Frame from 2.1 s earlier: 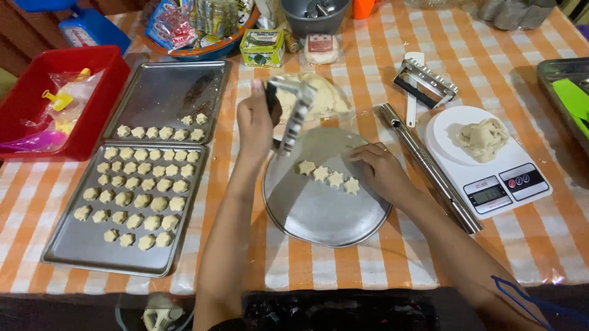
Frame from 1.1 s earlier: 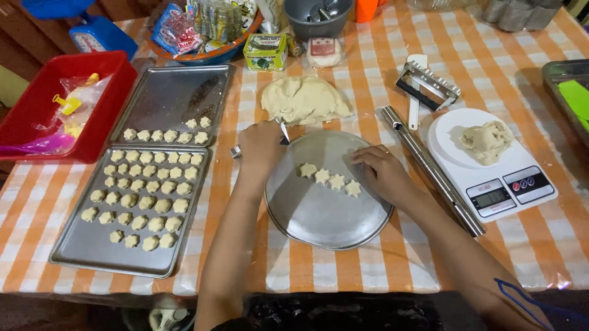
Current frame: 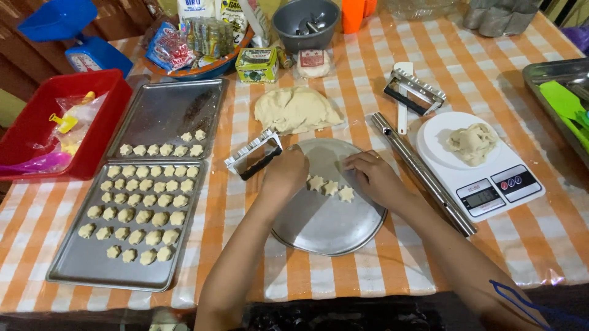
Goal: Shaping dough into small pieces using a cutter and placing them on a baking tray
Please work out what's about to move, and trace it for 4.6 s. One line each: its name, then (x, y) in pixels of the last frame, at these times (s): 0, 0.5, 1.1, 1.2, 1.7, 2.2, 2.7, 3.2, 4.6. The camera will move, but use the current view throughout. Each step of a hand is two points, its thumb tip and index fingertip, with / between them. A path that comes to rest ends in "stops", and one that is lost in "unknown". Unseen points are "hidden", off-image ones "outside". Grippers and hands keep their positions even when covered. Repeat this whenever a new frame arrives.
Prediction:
star-shaped dough piece: hidden hidden hidden hidden hidden (308, 176) (310, 171) (312, 163) (340, 152)
left hand: (301, 164)/(294, 163) (306, 171)/(295, 151) (310, 170)/(295, 155) (310, 168)/(296, 153) (307, 171)/(301, 150) (308, 169)/(305, 156) (309, 164)/(307, 152) (314, 156)/(315, 144) (346, 160)/(340, 134)
right hand: (357, 169)/(345, 171) (356, 168)/(345, 171) (357, 168)/(345, 170) (357, 169)/(345, 170) (357, 168)/(346, 170) (356, 168)/(345, 171) (356, 169)/(345, 171) (353, 169)/(344, 165) (350, 164)/(348, 157)

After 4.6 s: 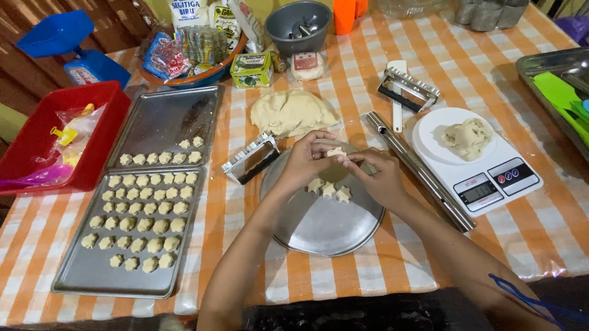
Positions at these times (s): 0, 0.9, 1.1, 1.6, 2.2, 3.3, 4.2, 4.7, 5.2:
star-shaped dough piece: (336, 153) (338, 153) (332, 145) (337, 141) (343, 148) (345, 149) (348, 150) (349, 153) (238, 144)
left hand: (342, 160)/(335, 135) (342, 154)/(332, 138) (333, 147)/(325, 135) (333, 151)/(326, 131) (343, 152)/(333, 137) (343, 150)/(336, 139) (339, 147)/(343, 137) (343, 152)/(346, 145) (291, 124)/(293, 118)
right hand: (346, 163)/(344, 157) (345, 163)/(346, 166) (343, 167)/(344, 170) (351, 159)/(354, 158) (352, 159)/(348, 142) (353, 152)/(353, 149) (355, 152)/(355, 145) (355, 150)/(355, 144) (355, 154)/(351, 150)

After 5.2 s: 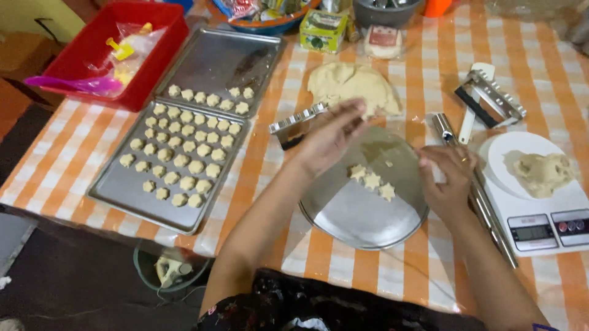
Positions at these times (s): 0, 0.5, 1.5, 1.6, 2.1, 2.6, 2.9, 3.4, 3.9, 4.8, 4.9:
star-shaped dough piece: (297, 109) (222, 80) stops
left hand: (364, 105)/(365, 98) (221, 80)/(219, 75) (290, 79)/(293, 68) (336, 130)/(341, 117) (359, 184)/(360, 177) (365, 176)/(355, 172) (365, 177)/(359, 171) (360, 170)/(354, 175) (355, 170)/(369, 169) (356, 172)/(370, 170) (357, 177)/(368, 172)
right hand: (420, 156)/(416, 150) (396, 167)/(392, 159) (396, 166)/(393, 156) (397, 166)/(394, 157) (399, 164)/(394, 158) (401, 164)/(393, 159) (399, 165)/(392, 158) stops

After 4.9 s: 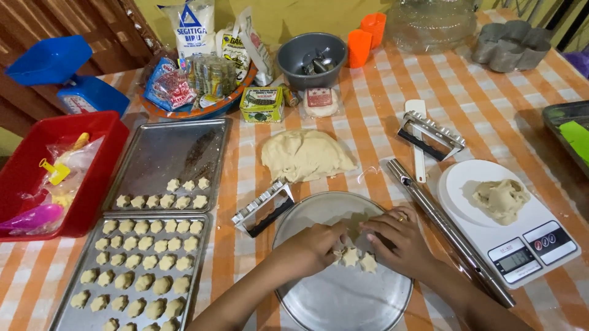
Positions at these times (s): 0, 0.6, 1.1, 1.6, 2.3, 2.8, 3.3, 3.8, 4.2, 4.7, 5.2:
star-shaped dough piece: (338, 254) (337, 257) (341, 259) hidden hidden (343, 249) (352, 215) (359, 222) (358, 222) (364, 222) (371, 222)
left hand: (334, 255)/(343, 246) (333, 262)/(345, 242) (336, 265)/(346, 252) (329, 258)/(352, 247) (331, 256)/(347, 248) (341, 259)/(354, 242) (348, 223)/(349, 197) (354, 227)/(357, 205) (357, 236)/(361, 206) (360, 234)/(364, 206) (364, 228)/(365, 215)
right hand: (368, 234)/(360, 227) (366, 235)/(359, 226) (367, 235)/(359, 225) (368, 235)/(359, 225) (368, 235)/(357, 224) (367, 235)/(363, 232) (373, 231)/(367, 211) (370, 237)/(362, 216) (373, 232)/(366, 213) (373, 228)/(369, 220) (379, 227)/(378, 216)

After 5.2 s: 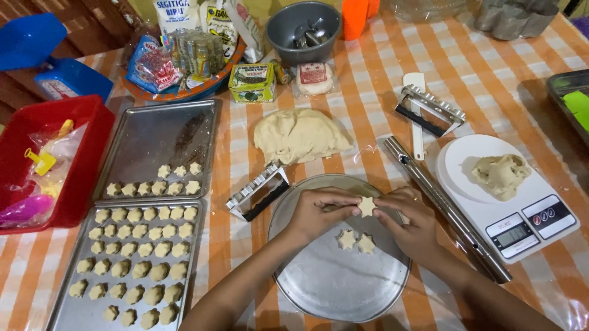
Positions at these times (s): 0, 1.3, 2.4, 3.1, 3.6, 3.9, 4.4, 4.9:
star-shaped dough piece: (366, 206) (350, 200) (145, 173) stops
left hand: (359, 212)/(360, 198) (354, 211)/(354, 192) (141, 172)/(133, 163) (332, 221)/(339, 208) (345, 236)/(349, 233) (354, 236)/(356, 232) (357, 235)/(343, 238) (358, 236)/(348, 231)

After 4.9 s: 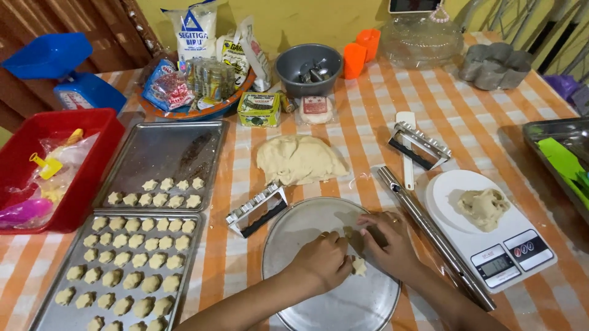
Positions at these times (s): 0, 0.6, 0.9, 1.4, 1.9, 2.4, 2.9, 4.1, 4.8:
star-shaped dough piece: hidden hidden hidden hidden (348, 265) (347, 267) (344, 268) (336, 230) (208, 143)
left hand: (350, 257)/(341, 253) (349, 264)/(343, 262) (349, 263)/(343, 265) (352, 266)/(340, 263) (348, 270)/(344, 266) (345, 268)/(346, 272) (344, 274)/(348, 273) (334, 237)/(340, 228) (211, 150)/(213, 138)

